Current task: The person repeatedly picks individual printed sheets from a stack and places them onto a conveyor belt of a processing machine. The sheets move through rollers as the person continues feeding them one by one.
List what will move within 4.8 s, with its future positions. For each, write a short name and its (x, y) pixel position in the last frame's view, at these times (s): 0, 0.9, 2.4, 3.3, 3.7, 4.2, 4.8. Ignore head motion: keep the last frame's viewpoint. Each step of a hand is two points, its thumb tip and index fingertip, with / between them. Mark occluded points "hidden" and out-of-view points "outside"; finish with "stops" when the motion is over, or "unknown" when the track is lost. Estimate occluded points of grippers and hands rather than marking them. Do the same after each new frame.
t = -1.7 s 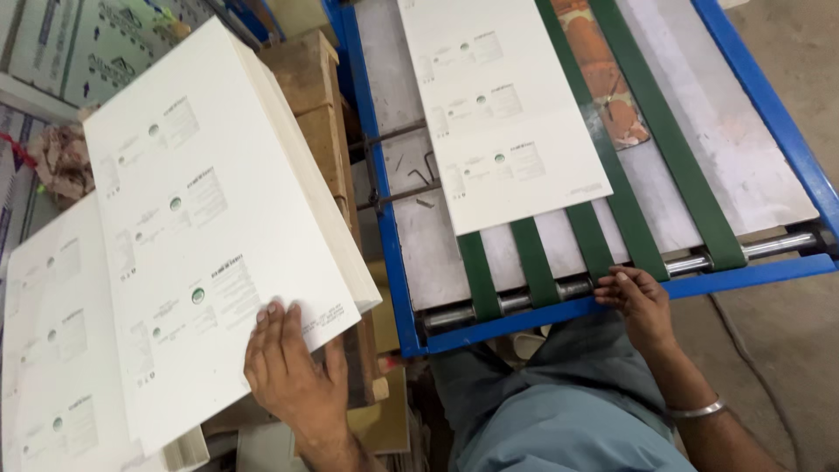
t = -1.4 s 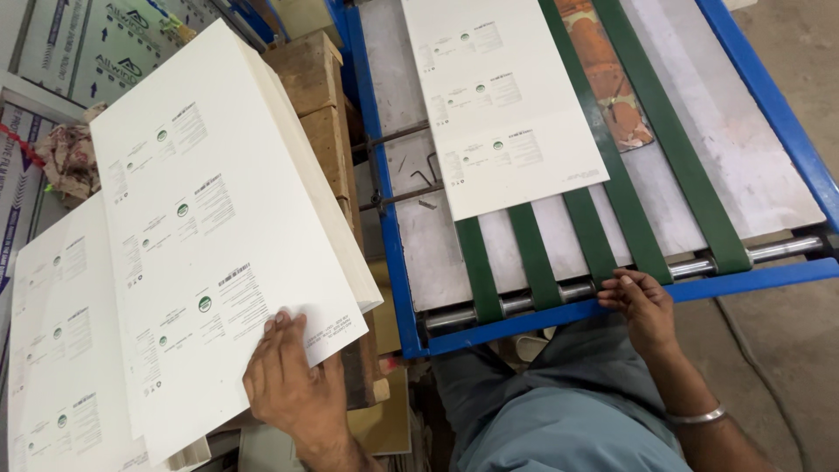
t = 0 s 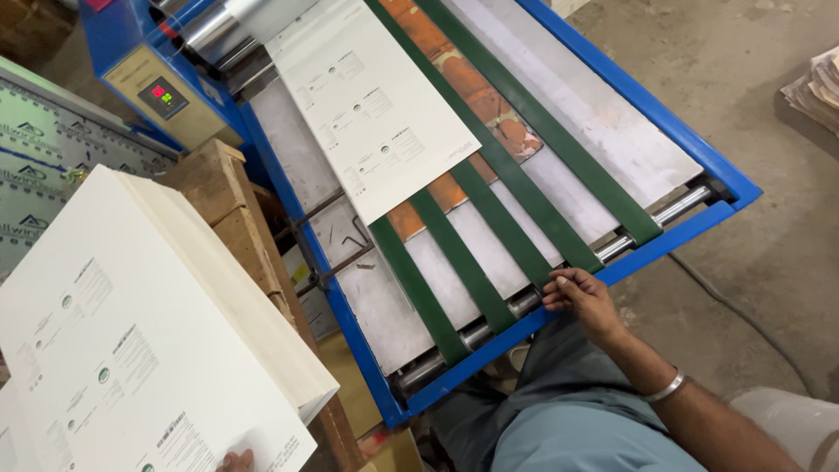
white printed sheet: hidden (149, 393) (226, 341) (334, 238) (273, 186) stops
white printed sheet: hidden hidden (125, 389) (152, 367) (155, 367) (149, 358) (164, 364)
right hand: (550, 263)/(538, 260) (562, 256)/(550, 253) (500, 244)/(489, 240) (523, 191)/(525, 181) (527, 220)/(518, 224) (553, 259)/(540, 261) (554, 260)/(541, 264)

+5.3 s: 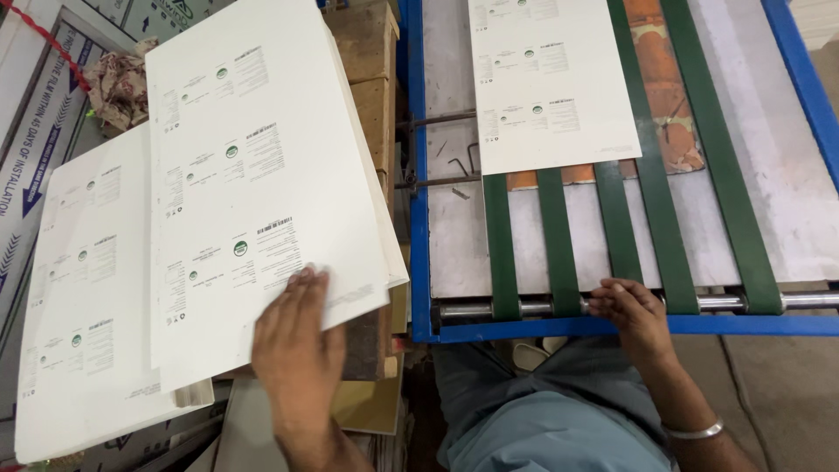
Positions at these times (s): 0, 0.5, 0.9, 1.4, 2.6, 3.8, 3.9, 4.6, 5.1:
white printed sheet: (262, 177) (358, 168) (448, 155) (585, 151) (568, 185) (558, 122) stops
white printed sheet: hidden (203, 183) (203, 183) (253, 166) stops
left hand: (333, 303)/(317, 275) (523, 309)/(480, 255) (487, 342)/(447, 288) (368, 287)/(335, 263) (349, 267)/(324, 263) (349, 268)/(325, 262) (348, 268)/(324, 261) (339, 263)/(319, 257) (336, 260)/(318, 252)
right hand: (614, 278)/(599, 274) (533, 283)/(506, 260) (602, 227)/(597, 211) (676, 230)/(680, 219) (657, 271)/(661, 261) (630, 292)/(616, 285) (630, 292)/(616, 286) (626, 289)/(613, 283) (625, 287)/(612, 282)

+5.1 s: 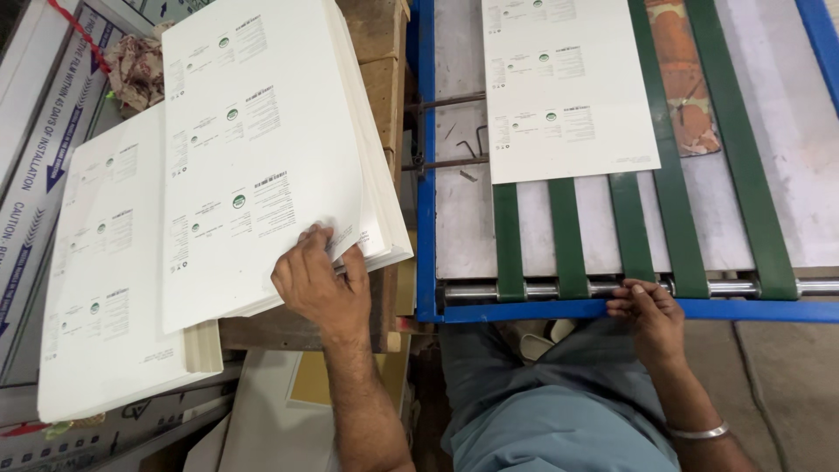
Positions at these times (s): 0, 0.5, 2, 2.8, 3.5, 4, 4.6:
white printed sheet: (260, 142) (260, 141) (376, 149) (560, 154) (558, 143) (559, 118) (556, 66)
white printed sheet: hidden hidden (219, 162) (262, 142) (265, 145) (266, 149) (244, 138)
left hand: (343, 238)/(325, 229) (348, 239)/(330, 231) (518, 276)/(508, 231) (376, 263)/(345, 241) (371, 261)/(341, 248) (374, 271)/(340, 256) (327, 220)/(309, 195)
right hand: (635, 275)/(622, 270) (634, 275)/(623, 270) (547, 256)/(524, 240) (676, 253)/(686, 234) (657, 244)/(659, 235) (648, 245)/(632, 245) (656, 275)/(642, 272)

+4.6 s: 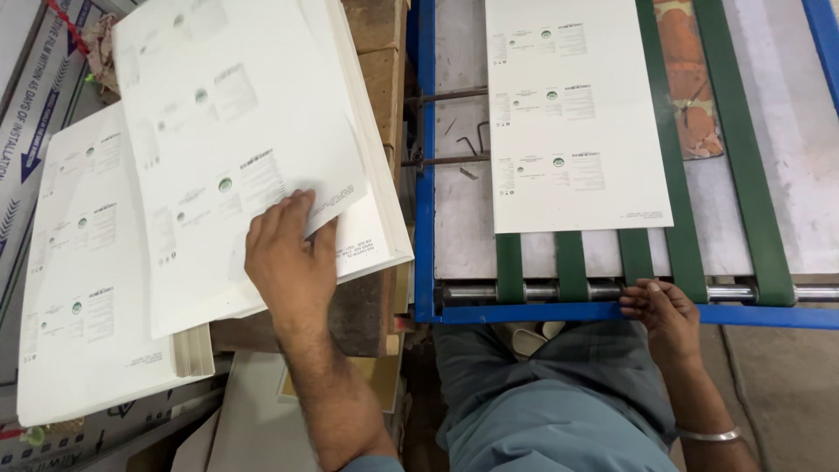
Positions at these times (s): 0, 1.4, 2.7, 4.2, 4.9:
white printed sheet: (236, 131) (234, 128) (392, 152) (585, 173) (578, 137)
white printed sheet: hidden hidden (206, 155) (256, 134) (257, 130)
left hand: (323, 217)/(304, 192) (327, 216)/(304, 193) (518, 289)/(496, 238) (353, 236)/(336, 214) (359, 235)/(338, 214)
right hand: (652, 275)/(637, 272) (650, 277)/(637, 275) (525, 254)/(503, 229) (652, 286)/(656, 272) (639, 252)/(623, 252)

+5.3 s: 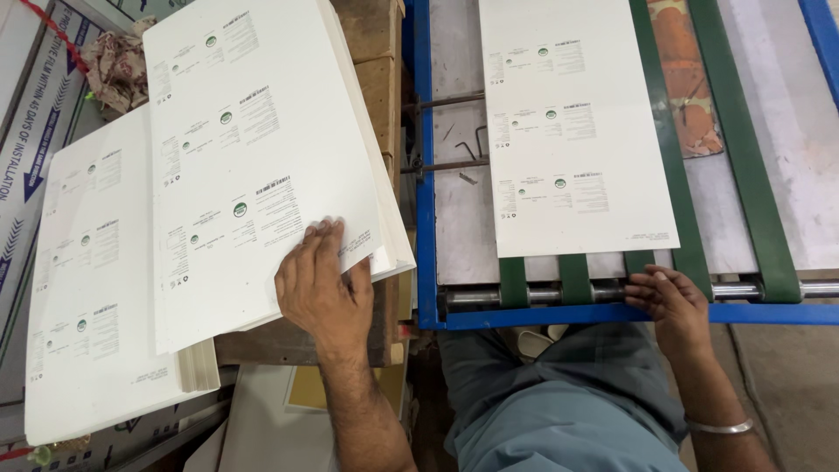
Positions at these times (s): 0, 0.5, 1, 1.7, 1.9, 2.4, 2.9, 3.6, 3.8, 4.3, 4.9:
white printed sheet: (256, 144) (255, 144) (256, 145) (256, 146) (256, 146) (256, 144) (255, 149) (344, 167) (376, 155) (591, 117) (583, 164)
white printed sheet: hidden hidden hidden hidden hidden hidden hidden (202, 182) (202, 182) (255, 147) (257, 157)
left hand: (359, 246)/(339, 225) (355, 248)/(337, 229) (352, 247)/(335, 229) (352, 246)/(331, 225) (355, 242)/(333, 223) (338, 251)/(312, 229) (344, 252)/(315, 230) (474, 286)/(452, 234) (524, 327)/(493, 267) (381, 276)/(338, 242) (368, 292)/(335, 263)
right hand: (657, 267)/(644, 261) (663, 269)/(649, 269) (656, 272)/(643, 274) (654, 270)/(641, 270) (653, 267)/(640, 267) (640, 270)/(627, 270) (644, 270)/(633, 269) (534, 276)/(509, 250) (559, 234)/(540, 220) (692, 206)/(700, 191) (669, 270)/(670, 258)

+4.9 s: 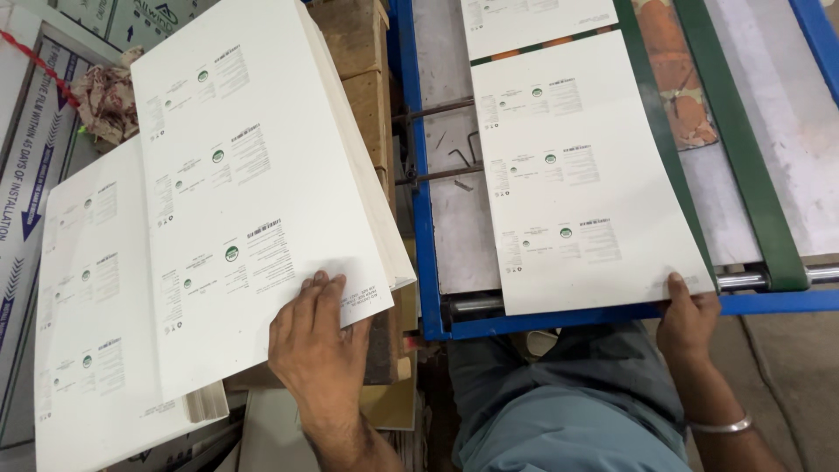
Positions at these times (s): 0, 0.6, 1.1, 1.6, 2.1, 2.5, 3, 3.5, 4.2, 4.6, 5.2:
white printed sheet: (577, 168) (571, 137) (549, 34) stops
white printed sheet: (249, 184) (244, 192) (220, 175) (238, 175) (214, 177) (239, 178) (235, 182) (399, 171) (602, 144) (590, 193) (581, 185)
white printed sheet: hidden hidden hidden hidden hidden hidden hidden (220, 192) (248, 178) stops
left hand: (371, 307)/(336, 281) (343, 318)/(320, 281) (266, 287)/(260, 271) (305, 277)/(289, 264) (266, 278)/(251, 259) (316, 283)/(293, 259) (297, 288)/(285, 260) (520, 335)/(485, 279) (382, 292)/(353, 263) (355, 274)/(330, 256) (356, 275)/(331, 256)
right hand: (673, 262)/(673, 250) (634, 238)/(624, 235) (650, 265)/(638, 257) (648, 267)/(636, 260) (650, 263)/(637, 256) (651, 260)/(639, 254) (606, 251)/(591, 243) (569, 235)/(556, 223) (702, 231)/(714, 207) (693, 305)/(692, 292) (679, 282)/(680, 269)

